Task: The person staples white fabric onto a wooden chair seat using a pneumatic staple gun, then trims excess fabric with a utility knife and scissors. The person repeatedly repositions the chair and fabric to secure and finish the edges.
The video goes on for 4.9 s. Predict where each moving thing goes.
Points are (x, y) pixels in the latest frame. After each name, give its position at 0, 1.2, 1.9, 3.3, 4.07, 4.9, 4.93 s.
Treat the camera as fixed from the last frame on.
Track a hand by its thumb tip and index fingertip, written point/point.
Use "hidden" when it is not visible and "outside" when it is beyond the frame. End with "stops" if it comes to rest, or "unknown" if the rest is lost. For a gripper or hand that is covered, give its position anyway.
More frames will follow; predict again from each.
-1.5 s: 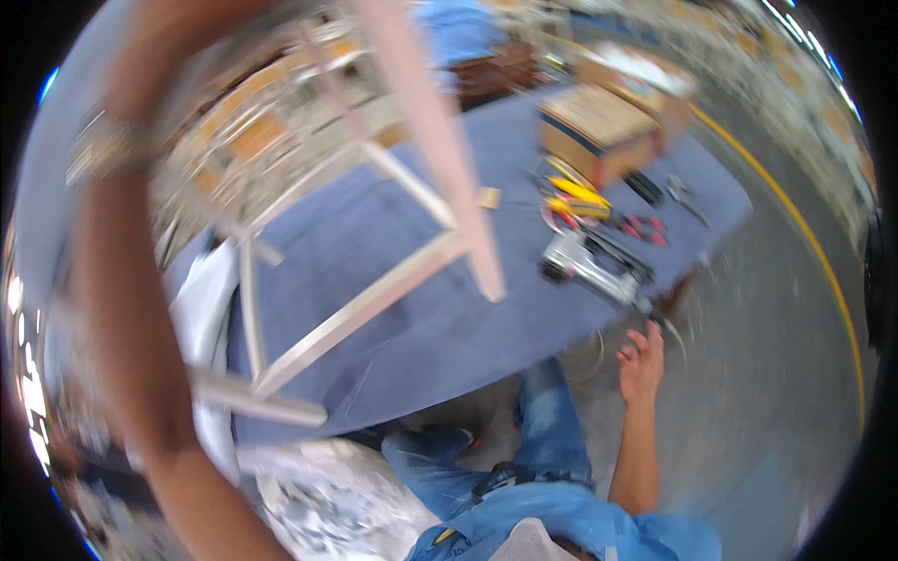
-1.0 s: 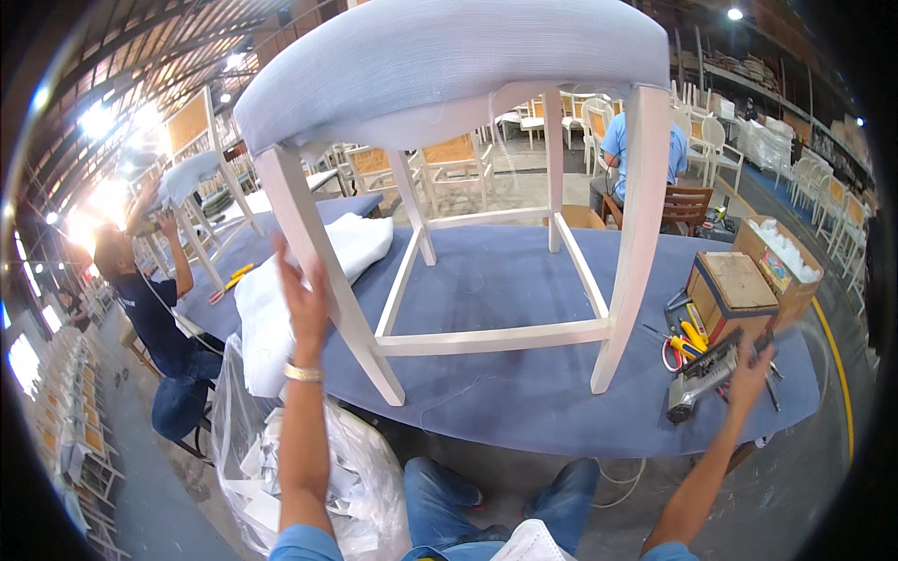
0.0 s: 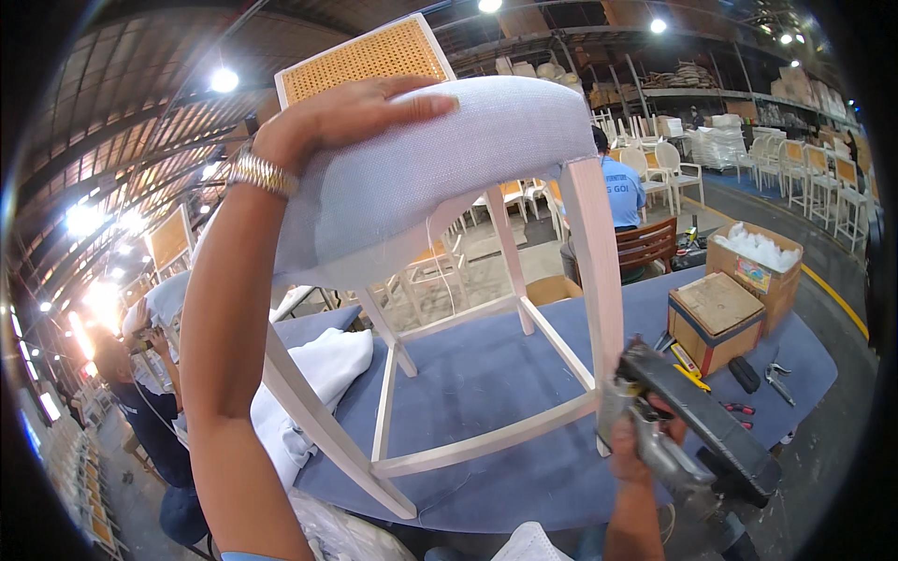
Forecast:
pneumatic staple gun: (673, 435) (540, 273) (533, 378) (542, 285) (554, 381) (573, 318) (569, 315)
wooden chair with white fabric seat: (428, 217) (408, 224) (393, 234) (386, 232) (381, 250) (361, 258) (359, 259)
left hand: (449, 116)/(425, 81) (416, 193)/(457, 95) (363, 132)/(346, 42) (400, 200)/(413, 104) (398, 259)/(404, 166) (390, 227)/(346, 118) (385, 229)/(342, 121)
right hand: (629, 409)/(647, 386) (457, 285)/(459, 252) (490, 363)/(494, 342) (432, 285)/(435, 257) (485, 383)/(480, 360) (437, 322)/(443, 289) (435, 321)/(442, 288)

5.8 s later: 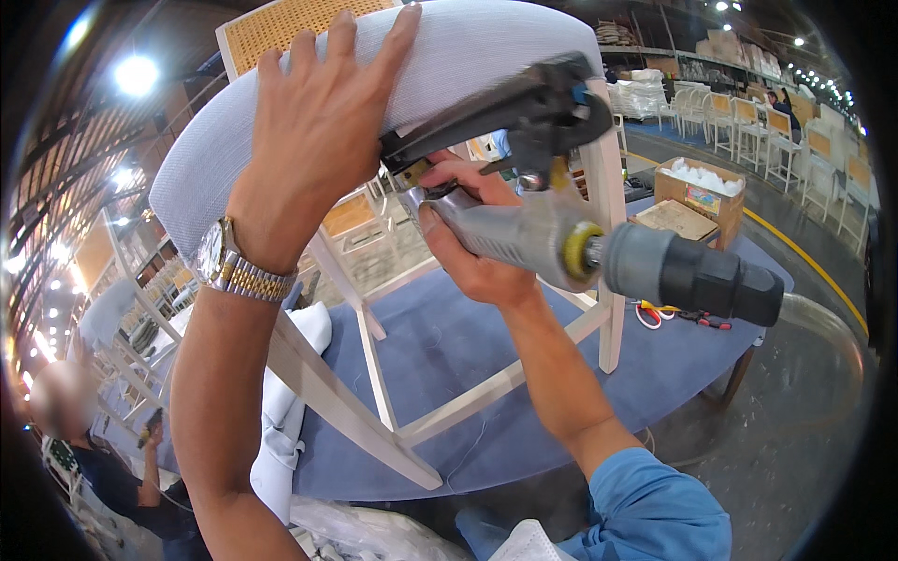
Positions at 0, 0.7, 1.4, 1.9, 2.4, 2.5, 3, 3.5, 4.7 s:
pneumatic staple gun: (505, 189) (550, 237) (514, 224) (495, 209) (525, 249) (566, 264) (506, 253) (461, 234) (492, 253)
wooden chair with white fabric seat: (393, 147) (378, 163) (369, 156) (377, 148) (376, 157) (376, 157) (370, 154) stops
left hand: (367, 112)/(421, 12) (363, 72)/(329, 18) (354, 138)/(352, 16) (353, 134)/(366, 18) (384, 239)/(418, 140) (375, 247)/(406, 140) (355, 154)/(325, 26) (333, 158)/(336, 29) (312, 158)/(323, 42)
right hand: (447, 214)/(448, 177) (486, 258)/(489, 217) (415, 242)/(422, 200) (411, 229)/(421, 188) (444, 256)/(451, 211) (477, 266)/(482, 220) (401, 270)/(409, 223) (375, 253)/(381, 207) (412, 262)/(419, 215)

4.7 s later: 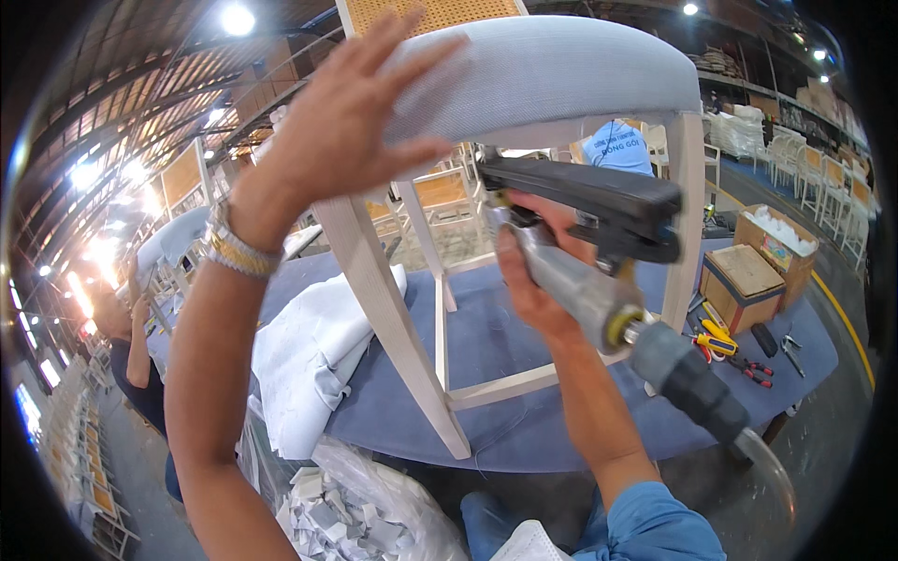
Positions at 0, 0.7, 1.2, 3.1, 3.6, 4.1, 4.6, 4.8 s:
pneumatic staple gun: (575, 245) (527, 230) (504, 215) (478, 328) (489, 244) (470, 228) (443, 207) (527, 298)
wooden chair with white fabric seat: (484, 137) (475, 141) (485, 129) (491, 147) (473, 139) (469, 116) (501, 129) (511, 161)
left hand: (436, 133)/(460, 38) (423, 142)/(431, 37) (395, 128)/(430, 33) (341, 154)/(353, 60) (381, 169)/(389, 46) (378, 167)/(392, 49) (393, 155)/(412, 40) (370, 154)/(383, 49)
right hand: (507, 239)/(520, 200) (457, 237)/(468, 201) (453, 234)/(462, 198) (420, 307)/(436, 272) (413, 249)/(419, 210) (403, 239)/(412, 199) (399, 242)/(405, 209) (467, 307)/(481, 263)

